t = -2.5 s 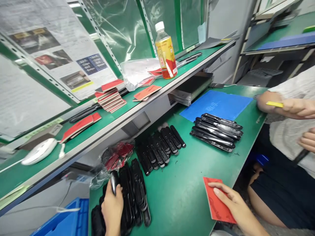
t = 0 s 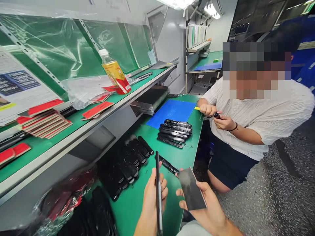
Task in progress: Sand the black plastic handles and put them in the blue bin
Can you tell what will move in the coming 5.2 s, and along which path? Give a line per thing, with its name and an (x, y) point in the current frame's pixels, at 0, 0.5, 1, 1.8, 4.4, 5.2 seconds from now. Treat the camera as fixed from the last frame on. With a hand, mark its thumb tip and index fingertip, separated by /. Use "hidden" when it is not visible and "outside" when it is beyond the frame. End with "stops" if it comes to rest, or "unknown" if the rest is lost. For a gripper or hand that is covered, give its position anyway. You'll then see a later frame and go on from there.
red and grey sanding pad: (191, 189) (167, 189) (186, 177) (186, 155) (185, 162) (184, 133)
black plastic handle: (158, 193) (162, 197) (154, 186) (154, 204) (125, 187) (160, 192)
left hand: (155, 167)/(160, 162) (163, 181)/(167, 175) (153, 171)/(153, 167) (156, 201)/(167, 186) (124, 176)/(129, 166) (160, 181)/(163, 170)
right hand: (196, 180)/(182, 173) (177, 178)/(168, 163) (189, 166)/(180, 160) (188, 160)/(181, 151) (188, 167)/(181, 155) (180, 145)/(176, 133)

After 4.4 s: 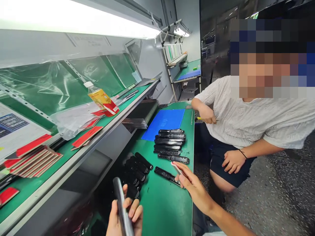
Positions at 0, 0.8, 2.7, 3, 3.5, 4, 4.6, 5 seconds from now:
red and grey sanding pad: (178, 170) (171, 141) (183, 205) (188, 204) (185, 198) (182, 207) (179, 207) (166, 205)
black plastic handle: (123, 211) (158, 206) (130, 196) (135, 193) (130, 190) (135, 188) (151, 195) (154, 202)
left hand: (120, 199)/(125, 188) (155, 194)/(159, 183) (118, 167)/(127, 156) (122, 166)/(134, 152) (120, 178)/(120, 182) (120, 177)/(127, 172) (143, 166)/(150, 159) (152, 174)/(152, 161)
right hand: (180, 174)/(173, 163) (170, 153)/(164, 143) (192, 202)/(174, 179) (199, 196)/(177, 182) (192, 180)/(175, 171) (182, 193)/(175, 179) (174, 186)/(176, 160) (169, 230)/(156, 183)

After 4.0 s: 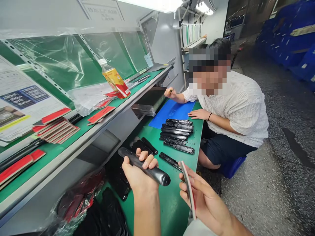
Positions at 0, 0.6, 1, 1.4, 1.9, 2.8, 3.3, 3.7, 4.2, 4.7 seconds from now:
red and grey sanding pad: (188, 190) (188, 190) (176, 185) (167, 166) (179, 166) (183, 179) (183, 154) (185, 180) (178, 174) (162, 206)
black plastic handle: (144, 167) (159, 174) (161, 181) (164, 187) (149, 177) (134, 176) (138, 181) (137, 178) (141, 178) (143, 178)
left hand: (131, 155)/(138, 151) (153, 148)/(160, 143) (161, 156)/(161, 145) (168, 170)/(171, 157) (147, 158)/(153, 150) (127, 164)/(125, 166) (133, 165)/(128, 173) (131, 164)/(129, 173) (135, 164)/(132, 172) (141, 162)/(135, 172)
right hand: (190, 177)/(183, 165) (185, 170)/(187, 147) (177, 206)/(167, 165) (175, 170)/(163, 163) (179, 181)/(168, 161) (186, 194)/(182, 171) (182, 167)/(180, 152) (185, 186)/(175, 162) (180, 192)/(178, 162) (167, 219)/(159, 217)

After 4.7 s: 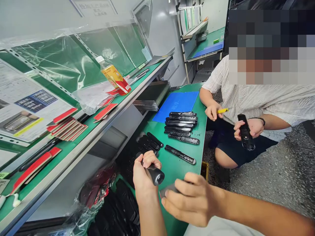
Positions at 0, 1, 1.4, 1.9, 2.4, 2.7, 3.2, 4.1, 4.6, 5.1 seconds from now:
red and grey sanding pad: (169, 192) (179, 194) (185, 195) (172, 184) (192, 169) (194, 173) (193, 163) (191, 150) (179, 203) (186, 151)
black plastic handle: (150, 168) (144, 170) (146, 169) (149, 171) (156, 169) (160, 170) (158, 172) (163, 175) (173, 176) (163, 174)
left hand: (146, 154)/(142, 164) (139, 155)/(135, 163) (138, 153)/(135, 162) (140, 152)/(136, 161) (150, 147)/(155, 140) (153, 145)/(159, 138) (155, 148)/(158, 142) (160, 162)/(163, 162) (174, 167)/(170, 158) (157, 168)/(167, 161)
right hand: (174, 203)/(166, 201) (174, 190)/(172, 189) (188, 208)/(176, 179) (176, 168)/(180, 162) (192, 158)/(182, 155) (200, 171)/(181, 158) (174, 228)/(173, 225) (194, 149)/(185, 146) (178, 208)/(166, 203) (190, 152)/(181, 148)

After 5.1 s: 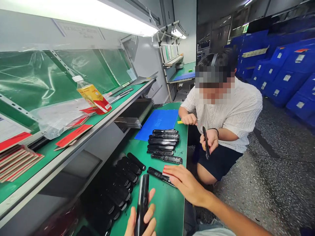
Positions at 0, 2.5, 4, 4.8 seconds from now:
red and grey sanding pad: (167, 175) (170, 159) (174, 160) (177, 221)
black plastic handle: (162, 177) (166, 226) (140, 221) (123, 204)
left hand: (136, 201)/(148, 188) (159, 214)/(165, 199) (147, 203)/(148, 192) (114, 191)/(113, 197)
right hand: (171, 176)/(163, 172) (169, 176)/(162, 171) (175, 164)/(168, 158) (176, 197)/(163, 208)

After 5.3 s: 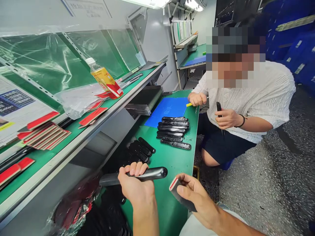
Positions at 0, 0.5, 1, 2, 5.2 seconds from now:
red and grey sanding pad: (183, 195) (182, 167) (174, 191) (188, 171) (174, 147)
black plastic handle: (134, 176) (138, 179) (140, 177) (143, 177) (149, 208)
left hand: (127, 165)/(127, 173) (132, 162)/(128, 173) (130, 162)/(127, 173) (132, 156)/(136, 154) (147, 200)/(155, 191)
right hand: (179, 188)/(174, 181) (178, 160)/(180, 160) (171, 184)/(171, 180) (182, 160)/(178, 162) (176, 143)/(168, 140)

